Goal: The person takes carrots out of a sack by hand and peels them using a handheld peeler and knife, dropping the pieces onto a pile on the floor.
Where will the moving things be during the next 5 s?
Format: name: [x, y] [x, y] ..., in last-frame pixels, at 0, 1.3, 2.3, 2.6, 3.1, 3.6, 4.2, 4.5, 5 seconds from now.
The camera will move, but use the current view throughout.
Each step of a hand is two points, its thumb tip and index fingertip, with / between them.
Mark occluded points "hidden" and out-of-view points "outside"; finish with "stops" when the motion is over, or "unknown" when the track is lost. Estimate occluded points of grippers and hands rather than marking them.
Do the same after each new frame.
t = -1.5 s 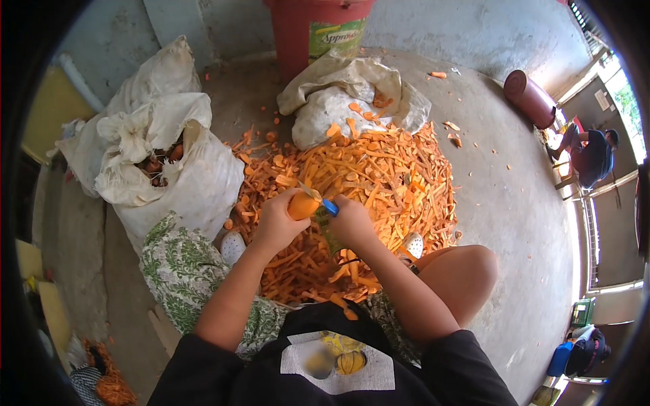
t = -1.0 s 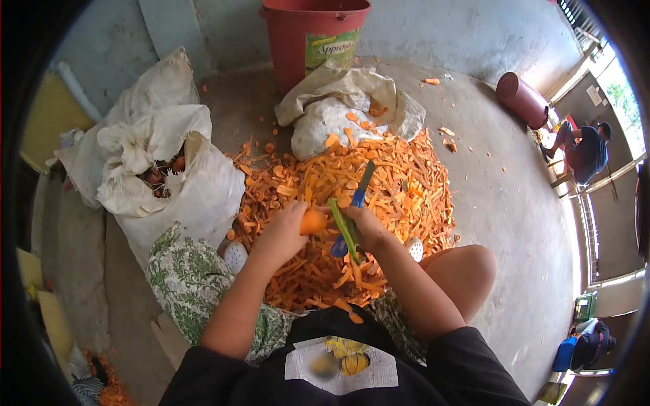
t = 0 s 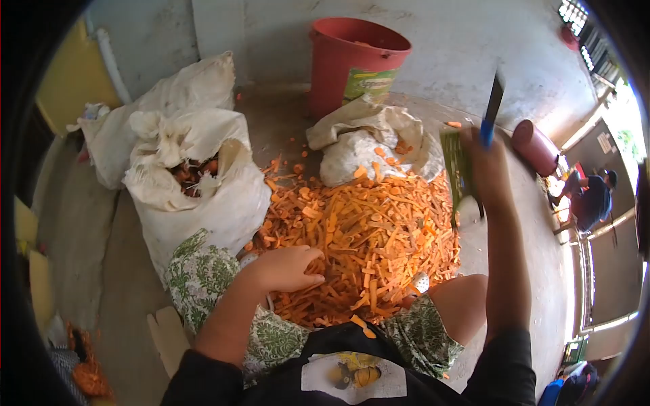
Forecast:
large carrot: hidden hidden hidden hidden [169, 95] [347, 183] [357, 247] [365, 255] [384, 272]
blue-handled knife: [491, 114] [426, 231] [422, 229] [422, 230] [419, 224] [439, 223] [412, 212] [416, 218] [456, 217]
green grater-style peeler: [458, 173] [424, 253] [421, 250] [420, 250] [418, 249] [422, 245] [378, 241] [381, 243] [434, 218]
left hand: [318, 274]/[313, 251] [153, 186]/[148, 176] [169, 185]/[172, 175] [173, 180]/[174, 171] [140, 128]/[151, 122] [344, 188]/[356, 193] [351, 233]/[374, 241] [361, 238]/[380, 245] [377, 251]/[390, 268]
right hand: [463, 131]/[466, 147] [421, 234]/[427, 238] [418, 232]/[423, 236] [418, 232]/[423, 234] [417, 230]/[423, 229] [426, 227]/[429, 232] [394, 215]/[387, 227] [398, 219]/[393, 232] [451, 209]/[446, 217]

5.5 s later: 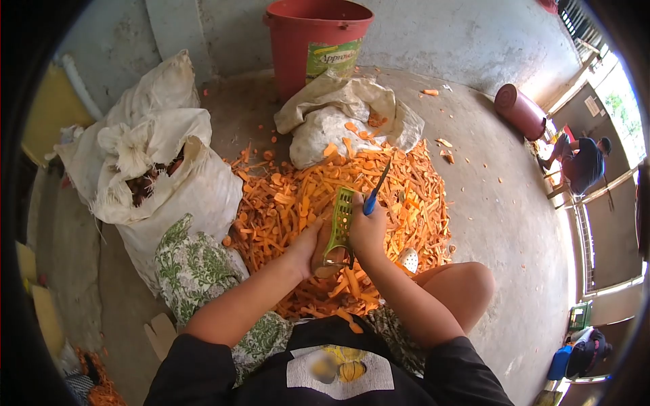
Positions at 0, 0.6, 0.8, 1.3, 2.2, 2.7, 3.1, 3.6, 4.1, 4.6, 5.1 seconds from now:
large carrot: [325, 249] [339, 265] [351, 258] [330, 257] [327, 257] [338, 246] [327, 256] [337, 264] [321, 242] [345, 263] [325, 254]
blue-handled knife: [375, 192] [386, 187] [428, 184] [360, 197] [364, 196] [428, 180] [361, 195] [386, 183] [372, 189] [409, 175] [356, 200]
green grater-style peeler: [340, 224] [362, 206] [402, 191] [331, 229] [329, 229] [400, 188] [330, 228] [361, 200] [335, 217] [385, 188] [327, 223]
left hand: [324, 220]/[342, 227] [335, 238]/[351, 253] [342, 236]/[355, 254] [324, 221]/[341, 230] [325, 220]/[341, 227] [332, 225]/[347, 242] [323, 219]/[339, 225] [333, 230]/[347, 246] [320, 215]/[339, 228] [342, 239]/[355, 257] [320, 213]/[336, 221]
right hand: [356, 194]/[354, 211] [379, 186]/[379, 198] [417, 179]/[414, 188] [346, 196]/[346, 208] [346, 194]/[347, 208] [417, 172]/[411, 184] [346, 194]/[345, 206] [379, 177]/[378, 189] [355, 186]/[353, 201] [401, 174]/[398, 182] [345, 188]/[346, 200]

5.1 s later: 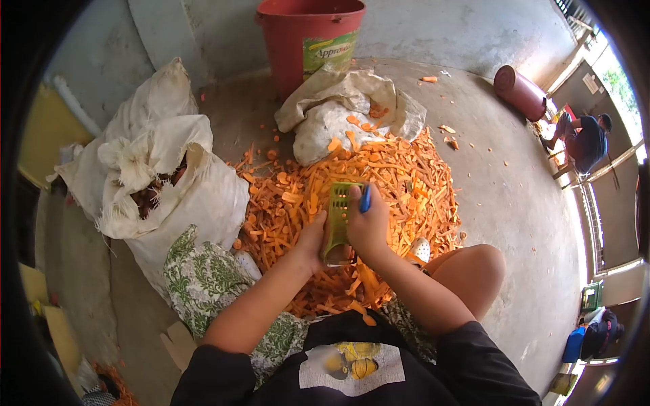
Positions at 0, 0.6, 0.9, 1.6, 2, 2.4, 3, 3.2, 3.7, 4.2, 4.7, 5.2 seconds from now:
large carrot: [338, 252] [343, 235] [339, 252] [337, 230] [357, 253] [339, 232] [365, 242] [341, 226] [335, 207] [335, 220] [308, 213] [323, 205]
blue-handled knife: [366, 196] [432, 156] [365, 197] [395, 174] [412, 164] [401, 172] [442, 166] [432, 159] [366, 195] [375, 201] [345, 213] [347, 201]
green grater-style peeler: [338, 221] [396, 174] [340, 223] [359, 202] [385, 182] [366, 195] [414, 173] [397, 178] [384, 228] [380, 230] [350, 245] [344, 254]
left hand: [330, 211]/[347, 218] [340, 216]/[356, 235] [332, 212]/[349, 222] [333, 213]/[352, 224] [353, 233]/[365, 247] [336, 216]/[355, 225] [356, 230]/[370, 246] [335, 213]/[352, 225] [340, 227]/[332, 208] [345, 241]/[342, 219] [292, 183]/[322, 191] [313, 194]/[309, 179]
right hand: [355, 184]/[356, 197] [415, 157]/[408, 169] [354, 189]/[358, 202] [378, 174]/[375, 182] [405, 161]/[403, 173] [387, 168]/[382, 179] [430, 159]/[425, 172] [417, 158]/[412, 171] [378, 204]/[379, 202] [374, 213]/[380, 218] [342, 224]/[351, 232] [330, 219]/[320, 216]

